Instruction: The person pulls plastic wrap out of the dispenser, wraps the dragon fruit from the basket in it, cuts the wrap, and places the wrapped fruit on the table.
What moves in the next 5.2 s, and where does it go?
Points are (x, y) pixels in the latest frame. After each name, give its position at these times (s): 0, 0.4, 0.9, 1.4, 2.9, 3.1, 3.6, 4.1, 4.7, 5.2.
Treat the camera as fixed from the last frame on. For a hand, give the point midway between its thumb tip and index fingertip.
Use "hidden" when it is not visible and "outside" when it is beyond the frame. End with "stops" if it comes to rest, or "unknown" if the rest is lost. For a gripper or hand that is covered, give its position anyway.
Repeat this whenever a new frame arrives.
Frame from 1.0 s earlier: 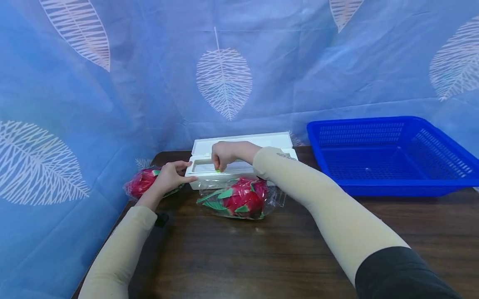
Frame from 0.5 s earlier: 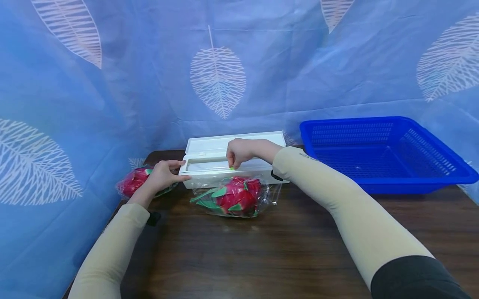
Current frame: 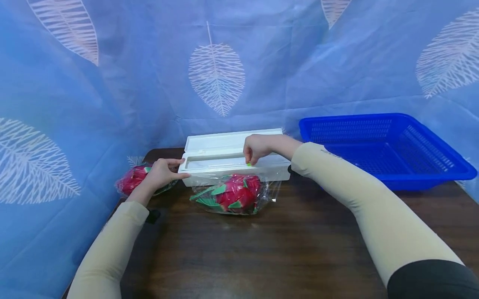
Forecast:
small green slide cutter: (249, 164) (262, 164) (271, 163) (281, 163) hidden hidden (286, 164) stops
left hand: (192, 168) (193, 167) (193, 167) (192, 167) (203, 174) (204, 177) (203, 177) (213, 173) (232, 184) (235, 186)
right hand: (256, 165) (270, 165) (280, 163) (289, 161) (287, 174) (289, 178) (290, 177) (276, 176) (260, 179) (259, 173)

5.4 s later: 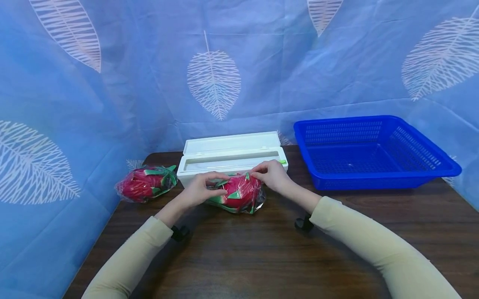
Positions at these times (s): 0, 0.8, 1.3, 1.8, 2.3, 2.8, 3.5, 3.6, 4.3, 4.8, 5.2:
left hand: (235, 186) (245, 190) (245, 189) (245, 189) (245, 188) (246, 187) (248, 187) (249, 187) (239, 180) (211, 194) (219, 196)
right hand: (256, 175) (258, 178) (270, 190) (264, 188) (264, 180) (263, 179) (263, 182) (263, 182) (256, 185) stops

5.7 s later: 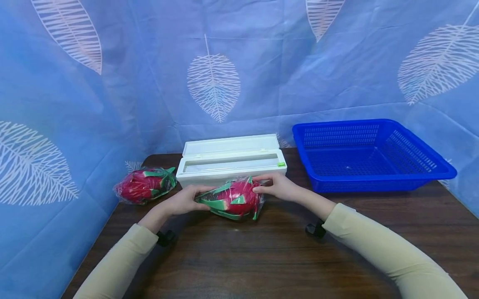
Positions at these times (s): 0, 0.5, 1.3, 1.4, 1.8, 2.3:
right hand: (258, 185) (259, 182) (261, 185) (261, 182) (264, 189) (265, 193)

